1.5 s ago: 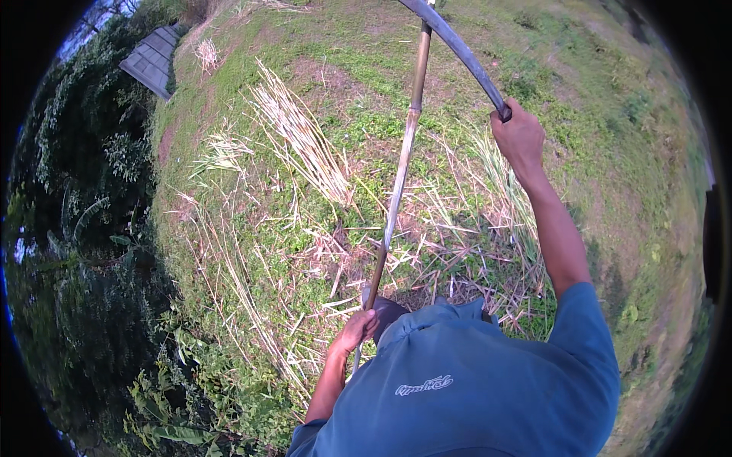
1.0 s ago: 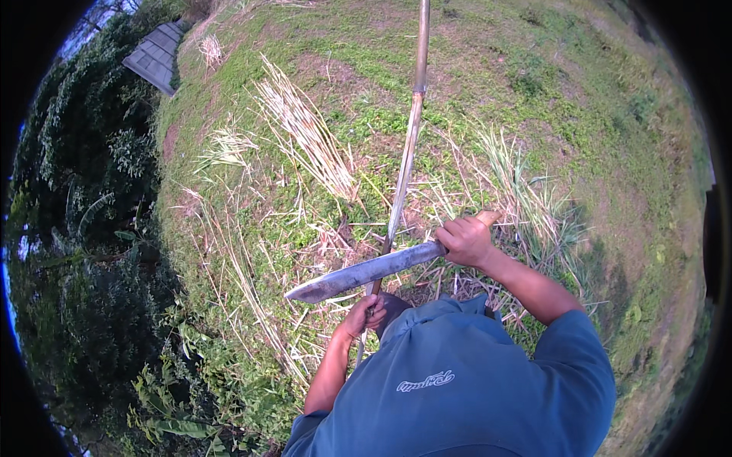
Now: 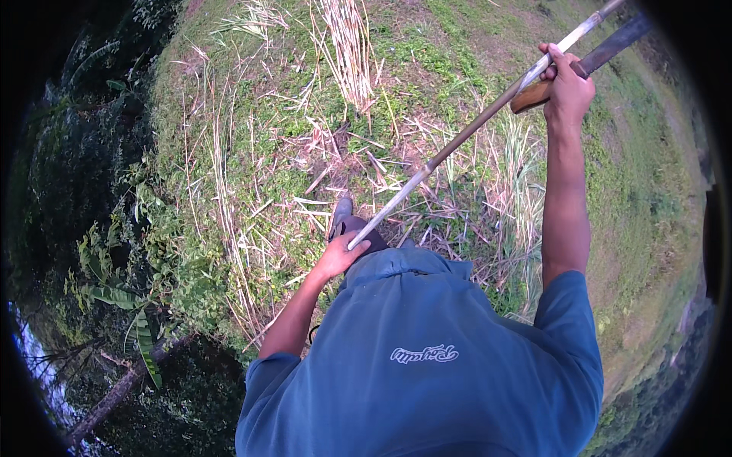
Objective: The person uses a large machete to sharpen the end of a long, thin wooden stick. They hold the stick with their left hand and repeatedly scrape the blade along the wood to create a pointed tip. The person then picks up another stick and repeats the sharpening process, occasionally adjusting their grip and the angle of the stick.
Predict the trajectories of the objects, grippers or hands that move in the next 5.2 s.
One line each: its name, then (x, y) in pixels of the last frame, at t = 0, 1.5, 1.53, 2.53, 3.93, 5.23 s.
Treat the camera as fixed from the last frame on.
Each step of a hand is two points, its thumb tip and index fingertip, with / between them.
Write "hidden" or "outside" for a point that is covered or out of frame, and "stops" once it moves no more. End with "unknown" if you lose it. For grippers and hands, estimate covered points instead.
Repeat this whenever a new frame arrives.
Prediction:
machete with wooden handle: (597, 57) (496, 103) (498, 104) (396, 175) (474, 180) (443, 200)
long thin cane stick: (457, 142) (412, 174) (408, 179) (384, 219) (377, 210) (379, 236)
left hand: (365, 245)/(358, 247) (369, 225)/(361, 225) (366, 227)/(358, 228) (363, 244)/(356, 260) (340, 235)/(338, 226) (355, 263)/(341, 267)
right hand: (548, 45)/(552, 54) (460, 139)/(470, 148) (459, 141)/(470, 149) (430, 221)/(437, 215) (485, 229)/(492, 227) (465, 237)/(471, 235)

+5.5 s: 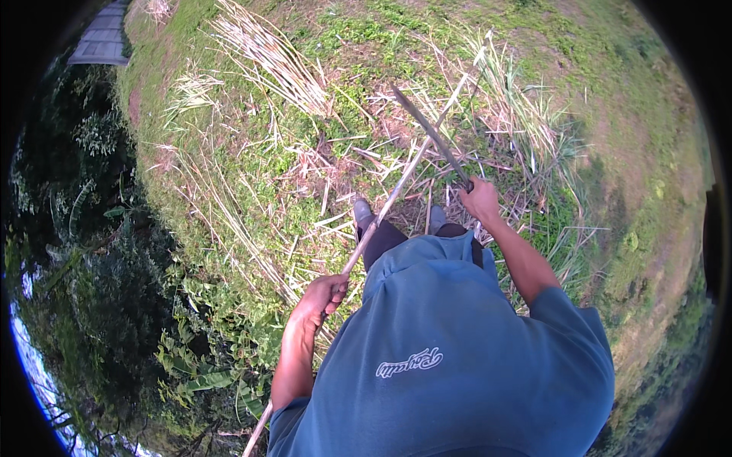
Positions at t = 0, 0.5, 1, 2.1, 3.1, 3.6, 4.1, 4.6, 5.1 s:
machete with wooden handle: (443, 147) (372, 177) (480, 58) (469, 119) (476, 158) (383, 194) (471, 163) (416, 180) (428, 176)
long thin cane stick: (364, 242) (359, 223) (376, 227) (326, 275) (328, 239) (327, 236) (321, 244) (325, 248) (333, 255)
left hand: (345, 274)/(342, 288) (338, 258)/(330, 275) (339, 286)/(329, 304) (296, 313)/(278, 322) (297, 272)/(282, 277) (304, 262)/(289, 283) (293, 281)/(279, 286) (294, 281)/(281, 284) (298, 285)/(289, 301)
right hand: (461, 192)/(469, 186) (423, 205)/(433, 197) (488, 107)/(495, 108) (455, 144)/(454, 148) (481, 185)/(489, 187) (432, 225)/(439, 217) (472, 193)/(480, 192) (454, 214)/(459, 208) (459, 213)/(464, 206)

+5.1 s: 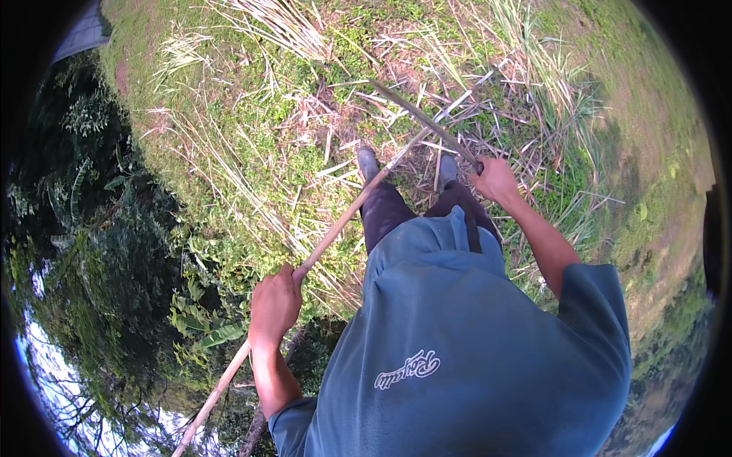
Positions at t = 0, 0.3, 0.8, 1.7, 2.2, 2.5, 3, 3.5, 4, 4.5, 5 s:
machete with wooden handle: (440, 133) (397, 169) (428, 145) (419, 170) (441, 159) (456, 184) (471, 178) (478, 139) (411, 131) (362, 222) (397, 195)
long thin cane stick: (334, 231) (336, 228) (336, 230) (328, 226) (329, 227) (327, 223) (328, 216) (331, 232) (325, 259) (304, 278) (278, 324)
left hand: (298, 269)/(290, 283) (299, 264)/(294, 281) (301, 265)/(293, 282) (294, 256)/(286, 275) (294, 259)/(285, 278) (291, 255)/(282, 275) (291, 248)/(280, 267) (300, 260)/(289, 278) (315, 281)/(299, 288) (292, 302)/(281, 307) (260, 339)/(258, 339)
right hand: (474, 176)/(480, 169) (447, 195)/(451, 185) (466, 186)/(472, 177) (470, 196)/(473, 187) (489, 190)/(495, 182) (499, 218)/(505, 209) (509, 215)/(515, 210) (495, 179)/(501, 177) (425, 178)/(430, 177) (419, 246)/(426, 231) (440, 228)/(452, 217)

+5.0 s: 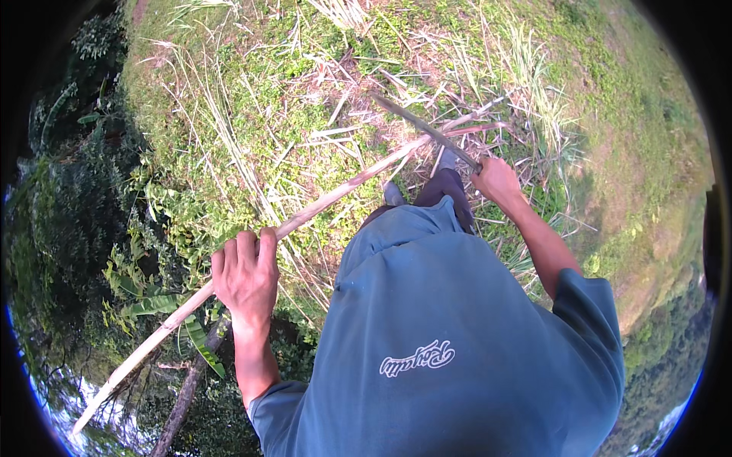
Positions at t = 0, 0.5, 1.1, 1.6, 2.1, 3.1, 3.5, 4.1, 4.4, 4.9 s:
machete with wooden handle: (440, 138) (388, 183) (414, 166) (465, 144) (442, 149) (390, 189) (407, 181) (467, 163) (441, 156) (407, 175)
long thin cane stick: (303, 216) (291, 211) (281, 218) (288, 212) (288, 218) (278, 223) (277, 221) (288, 223) (285, 235) (284, 231)
left hand: (263, 238)/(263, 234) (258, 240)/(250, 231) (255, 240)/(245, 231) (253, 235)/(248, 225) (248, 237)/(244, 232) (236, 256)/(225, 248) (232, 255)/(220, 247) (209, 289)/(190, 287) (212, 288)/(191, 283) (212, 286)/(195, 288)
right hand: (479, 177)/(487, 172) (445, 220)/(453, 211) (462, 217)/(469, 208) (482, 193)/(489, 188) (475, 201)/(482, 194) (457, 227)/(463, 218) (459, 227)/(463, 220) (477, 202)/(486, 201) (463, 201)/(472, 196) (449, 214)/(455, 205)

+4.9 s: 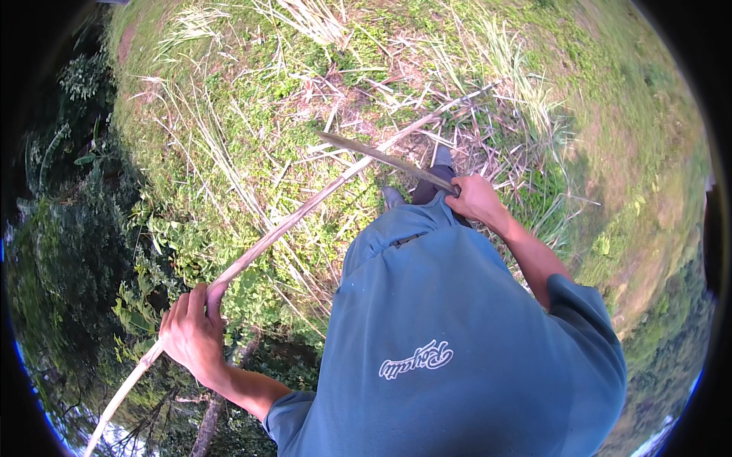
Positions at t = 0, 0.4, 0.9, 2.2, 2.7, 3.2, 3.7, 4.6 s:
machete with wooden handle: (405, 166) (437, 144) (432, 156) (415, 142) (437, 139) (453, 141) (343, 167) (436, 148)
long thin cane stick: (288, 223) (292, 219) (286, 221) (277, 201) (278, 221) (275, 212) (234, 224) (305, 252)
left hand: (217, 285)/(200, 289) (209, 293)/(194, 311) (184, 287)/(184, 321) (155, 279)/(160, 300) (156, 286)/(162, 315) (184, 280)/(171, 288) (205, 260)/(185, 264) (257, 296)/(240, 297)
right hand: (452, 197)/(457, 189) (475, 178)/(483, 174) (467, 191)/(477, 187) (462, 177)/(470, 174) (469, 183)/(477, 180) (465, 178)/(476, 180) (403, 210)/(411, 200) (464, 193)/(473, 193)

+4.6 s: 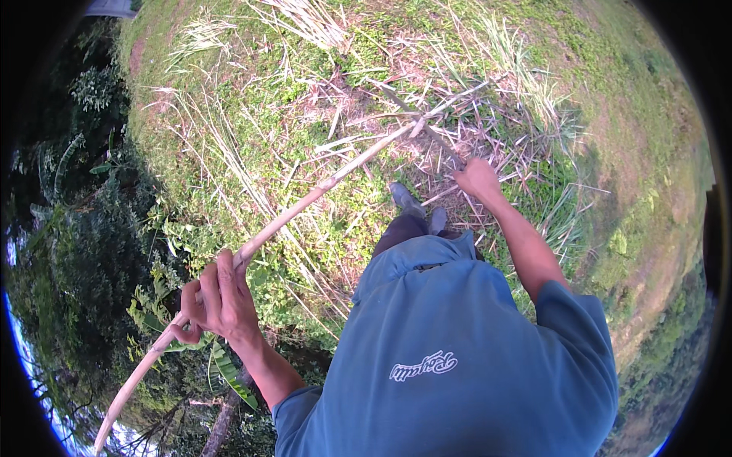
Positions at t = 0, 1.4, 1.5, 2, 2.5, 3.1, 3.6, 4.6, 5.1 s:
machete with wooden handle: (428, 130) (327, 210) (377, 177) (332, 238) (392, 193) (349, 243) (465, 199) (312, 240) (335, 219)
long thin cane stick: (288, 215) (235, 280) (234, 285) (237, 294) (244, 286) (245, 298) (239, 295) (211, 289) (209, 304)
left hand: (241, 255)/(227, 256) (165, 324)/(197, 325) (166, 332)/(196, 331) (177, 349)/(196, 346) (176, 360)/(191, 355) (184, 374)/(197, 365) (172, 373)/(185, 361) (152, 346)/(167, 338) (154, 351)/(164, 338)
right hand: (459, 172)/(469, 173) (383, 249)/(393, 243) (411, 225)/(423, 220) (397, 265)/(406, 257) (427, 239)/(436, 234) (423, 273)/(431, 263) (463, 227)/(476, 224) (359, 288)/(373, 282) (367, 262)/(380, 257)

